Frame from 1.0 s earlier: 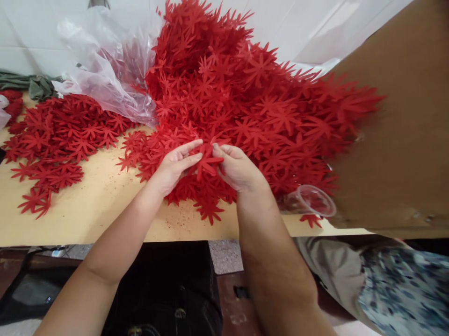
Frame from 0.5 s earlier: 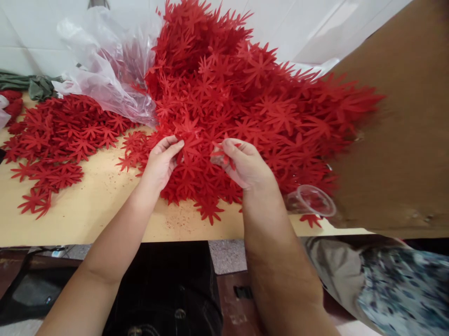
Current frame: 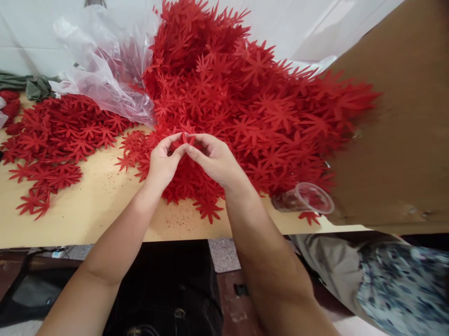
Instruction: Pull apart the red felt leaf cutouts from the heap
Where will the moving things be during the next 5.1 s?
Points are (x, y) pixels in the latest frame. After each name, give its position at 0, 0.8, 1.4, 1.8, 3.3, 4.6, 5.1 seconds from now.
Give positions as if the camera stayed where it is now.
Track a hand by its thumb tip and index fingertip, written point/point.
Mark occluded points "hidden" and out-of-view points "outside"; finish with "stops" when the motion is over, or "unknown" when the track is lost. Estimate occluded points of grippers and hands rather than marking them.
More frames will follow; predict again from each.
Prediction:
stack of red felt leaf cutouts: (184, 140) (191, 135) (188, 138) (186, 139) (203, 147) (197, 154) (200, 155)
left hand: (188, 144)/(187, 134) (191, 144)/(190, 140) (181, 140)/(176, 138) (178, 139)/(173, 140) (199, 145)/(203, 152) (194, 143)/(196, 141) (193, 158)/(190, 144)
right hand: (186, 148)/(184, 141) (195, 136)/(199, 136) (193, 149)/(192, 146) (196, 145)/(200, 155) (191, 152)/(197, 144) (201, 141)/(207, 159) (213, 139)/(213, 155)

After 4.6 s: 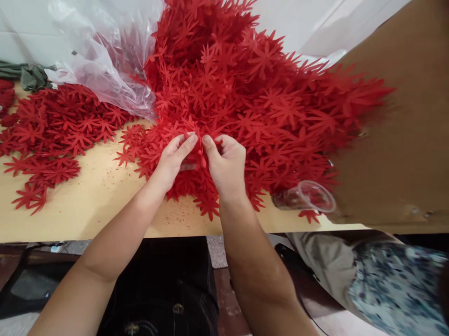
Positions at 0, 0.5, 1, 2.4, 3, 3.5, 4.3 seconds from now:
red felt leaf cutout: hidden hidden hidden hidden (202, 135) (240, 120) hidden
left hand: (196, 138)/(198, 136) (194, 153)/(191, 138) (192, 146)/(188, 139) (190, 153)/(192, 146) (205, 153)/(201, 153) (204, 152)/(200, 156) (210, 160)/(210, 145)
right hand: (204, 135)/(209, 155) (216, 133)/(215, 151) (227, 125)/(224, 121) (225, 129)/(221, 142) (208, 139)/(210, 133) (235, 119)/(238, 114) (206, 145)/(208, 140)

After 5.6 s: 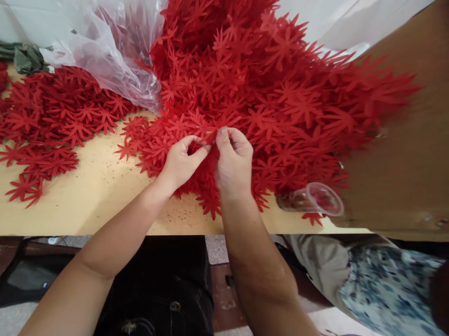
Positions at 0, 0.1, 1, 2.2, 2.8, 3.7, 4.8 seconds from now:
stack of red felt leaf cutouts: (210, 143) (209, 147) (214, 142) (201, 145) (200, 141) (195, 130) (200, 125)
left hand: (210, 146)/(206, 147) (209, 148)/(206, 149) (215, 143)/(206, 142) (207, 147)/(203, 148) (196, 139)/(202, 137) (201, 132)/(191, 137) (202, 132)/(196, 140)
right hand: (222, 129)/(213, 138) (237, 120)/(223, 131) (221, 129)/(222, 157) (240, 115)/(234, 118) (216, 108)/(216, 120) (203, 120)/(197, 129) (244, 106)/(237, 109)

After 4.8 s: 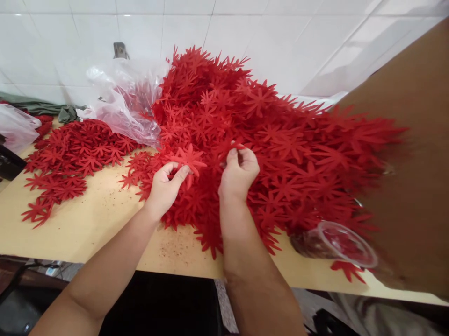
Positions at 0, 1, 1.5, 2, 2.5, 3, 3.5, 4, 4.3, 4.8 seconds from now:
stack of red felt leaf cutouts: (189, 161) (192, 159) (182, 161) (185, 157) (190, 160) (188, 163) (187, 159) (173, 165) (172, 164) (185, 164)
left hand: (191, 167)/(188, 173) (188, 160)/(185, 149) (182, 165)/(180, 161) (182, 162)/(181, 159) (192, 168)/(186, 163) (183, 164)/(179, 166) (181, 161)/(180, 161) (168, 159)/(175, 154) (160, 151)/(176, 153) (183, 165)/(180, 169)
right hand: (231, 146)/(227, 148) (213, 148)/(215, 149) (184, 161)/(184, 157) (189, 161)/(187, 160) (194, 153)/(196, 173) (216, 150)/(219, 147) (190, 159)/(192, 166) (176, 171)/(181, 153) (176, 171)/(175, 167) (208, 153)/(221, 142)

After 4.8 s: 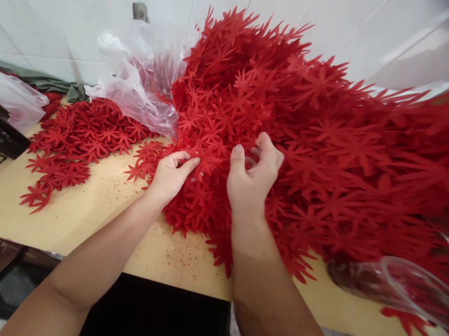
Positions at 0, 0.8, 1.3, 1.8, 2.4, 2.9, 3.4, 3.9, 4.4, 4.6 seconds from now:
stack of red felt leaf cutouts: (203, 159) (204, 164) (202, 163) (201, 155) (201, 160) (196, 165) (192, 161) (177, 150) (191, 155) (193, 159)
left hand: (201, 159)/(197, 164) (202, 159)/(197, 166) (210, 162)/(200, 168) (201, 156)/(192, 163) (198, 164)/(202, 159) (197, 160)/(197, 158) (189, 150)/(185, 157) (173, 142)/(173, 153) (184, 150)/(186, 158) (193, 154)/(189, 162)
right hand: (237, 148)/(254, 135) (249, 143)/(244, 171) (220, 150)/(223, 179) (231, 153)/(253, 132) (235, 154)/(233, 147) (244, 152)/(253, 136) (184, 187)/(204, 154) (215, 161)/(216, 161) (195, 170)/(203, 158) (200, 163)/(202, 155)

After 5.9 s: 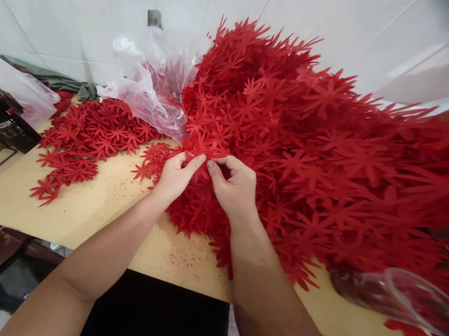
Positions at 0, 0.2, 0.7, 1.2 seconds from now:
left hand: (206, 156)/(205, 160) (209, 163)/(212, 161) (204, 156)/(194, 168) (215, 165)/(211, 167)
right hand: (209, 163)/(207, 164) (224, 157)/(222, 161) (222, 161)/(238, 138) (217, 161)/(213, 163)

